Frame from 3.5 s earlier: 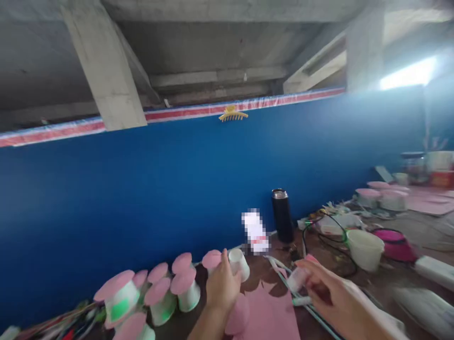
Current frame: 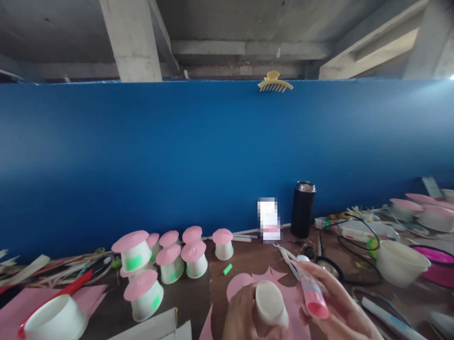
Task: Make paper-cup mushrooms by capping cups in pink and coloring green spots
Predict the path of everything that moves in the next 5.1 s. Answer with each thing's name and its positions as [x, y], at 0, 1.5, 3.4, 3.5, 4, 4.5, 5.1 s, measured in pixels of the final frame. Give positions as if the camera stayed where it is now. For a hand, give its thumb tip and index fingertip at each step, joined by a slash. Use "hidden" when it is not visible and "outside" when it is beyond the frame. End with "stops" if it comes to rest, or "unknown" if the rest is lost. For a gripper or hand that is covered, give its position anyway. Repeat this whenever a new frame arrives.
clear glue tube with pink end: [311, 292] [303, 294] [288, 287] [288, 289] [296, 285] [287, 287] [274, 278]
left hand: [277, 327]/[263, 287] [285, 332]/[273, 298] outside/[273, 303] outside/[275, 303] outside/[275, 302] outside/[275, 303] outside/[279, 306]
right hand: [315, 298]/[300, 264] [290, 300]/[286, 289] [280, 293]/[275, 275] [279, 293]/[273, 273] [284, 294]/[279, 273] [277, 293]/[272, 271] [269, 291]/[264, 267]

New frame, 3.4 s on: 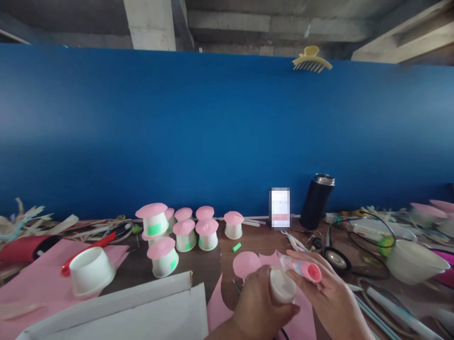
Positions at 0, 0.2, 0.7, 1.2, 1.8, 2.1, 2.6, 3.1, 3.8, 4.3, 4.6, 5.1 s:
clear glue tube with pink end: [301, 268] [301, 269] [309, 267] [299, 268] [286, 259] [280, 261] [292, 254] [283, 261] [282, 263] [290, 266] [284, 268] [288, 271]
left hand: [298, 312]/[282, 280] [299, 312]/[284, 280] [300, 311]/[284, 279] [300, 313]/[283, 280] [302, 313]/[288, 283] [301, 310]/[289, 287] [305, 317]/[285, 287] [298, 313]/[286, 288] [299, 312]/[288, 293] stops
right hand: [292, 272]/[288, 256] [291, 272]/[286, 255] [296, 273]/[291, 255] [288, 272]/[283, 253] [280, 269]/[276, 249] [279, 273]/[274, 254] [288, 267]/[285, 248] [281, 273]/[275, 253] [281, 277]/[274, 262] [289, 282]/[282, 257] [285, 284]/[278, 269] [289, 287]/[282, 264]

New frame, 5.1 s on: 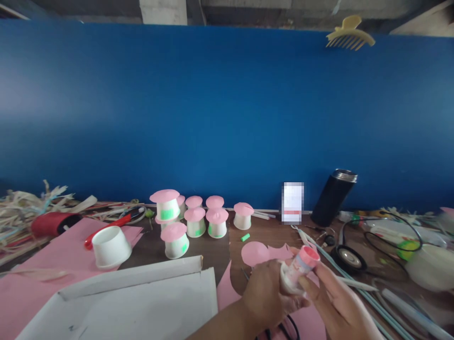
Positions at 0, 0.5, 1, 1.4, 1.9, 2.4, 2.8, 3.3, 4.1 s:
clear glue tube with pink end: [301, 264] [303, 258] [303, 261] [306, 269] [315, 266] [305, 273] [313, 271] [314, 272] [310, 270]
left hand: [309, 304]/[299, 284] [308, 303]/[300, 284] [309, 301]/[300, 287] [311, 302]/[299, 284] [312, 305]/[300, 283] [308, 302]/[299, 287] [312, 303]/[302, 288] [312, 303]/[301, 284] [313, 303]/[306, 290]
right hand: [302, 280]/[295, 257] [302, 275]/[295, 254] [301, 276]/[296, 258] [304, 285]/[300, 260] [310, 281]/[305, 256] [304, 284]/[302, 265] [306, 282]/[308, 263] [308, 286]/[305, 262] [305, 284]/[304, 265]

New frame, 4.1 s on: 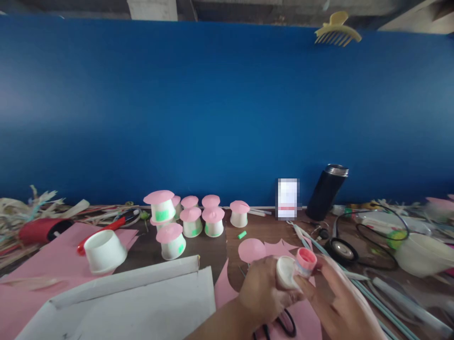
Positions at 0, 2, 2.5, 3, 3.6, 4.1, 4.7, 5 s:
clear glue tube with pink end: [304, 263] [329, 266] [334, 264] [332, 266] [328, 261] [320, 252] [326, 249] [325, 249]
left hand: [307, 295]/[301, 283] [307, 296]/[295, 278] [306, 296]/[290, 274] stops
right hand: [300, 278]/[299, 258] [317, 269]/[317, 264] [331, 260]/[330, 257] [320, 270]/[314, 258] [320, 266]/[315, 250] [317, 259]/[313, 234] [324, 253]/[321, 231] [322, 252]/[321, 230]

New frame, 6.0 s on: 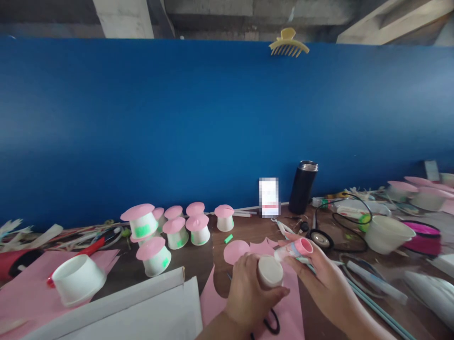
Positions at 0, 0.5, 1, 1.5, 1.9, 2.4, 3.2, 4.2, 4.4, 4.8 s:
clear glue tube with pink end: [294, 249] [293, 252] [295, 251] [295, 253] [296, 257] [296, 259] hidden [340, 270] stops
left hand: [281, 291]/[265, 262] [279, 287]/[267, 260] [278, 283]/[268, 258] [275, 282]/[267, 257] [275, 282]/[270, 262] [275, 279]/[271, 260] [273, 286]/[262, 250] [221, 248]/[225, 257] [227, 253]/[225, 255] [227, 258]/[224, 251]
right hand: [290, 258]/[287, 236] [289, 260]/[285, 243] [290, 257]/[287, 241] [292, 258]/[287, 243] [295, 262]/[287, 243] [295, 265]/[286, 249] unknown

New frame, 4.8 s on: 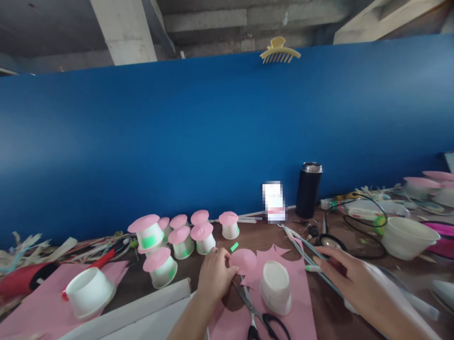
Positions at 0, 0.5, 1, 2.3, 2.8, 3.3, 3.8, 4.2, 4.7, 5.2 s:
white paper cup with green marks: [276, 286] [276, 286] [276, 286] [276, 286] [276, 286] [276, 286] [272, 292] [282, 277] [338, 294] [363, 295]
round pink paper cap: [243, 262] [243, 262] [244, 265] [283, 275] [277, 271] [269, 263] [255, 248] [246, 238] stops
left hand: [233, 267]/[230, 261] [231, 269]/[229, 262] [227, 267]/[231, 268] [264, 269]/[261, 269] [259, 252]/[253, 249] [251, 246]/[245, 244] [238, 238]/[234, 237] [230, 232]/[228, 233] stops
right hand: [318, 259]/[315, 252] [316, 259]/[312, 253] [315, 260]/[310, 253] [297, 258]/[290, 248] [292, 262]/[285, 259] [295, 257]/[295, 272] [278, 298]/[278, 248] [297, 260]/[287, 239] [338, 253]/[300, 244] [341, 262]/[305, 241]

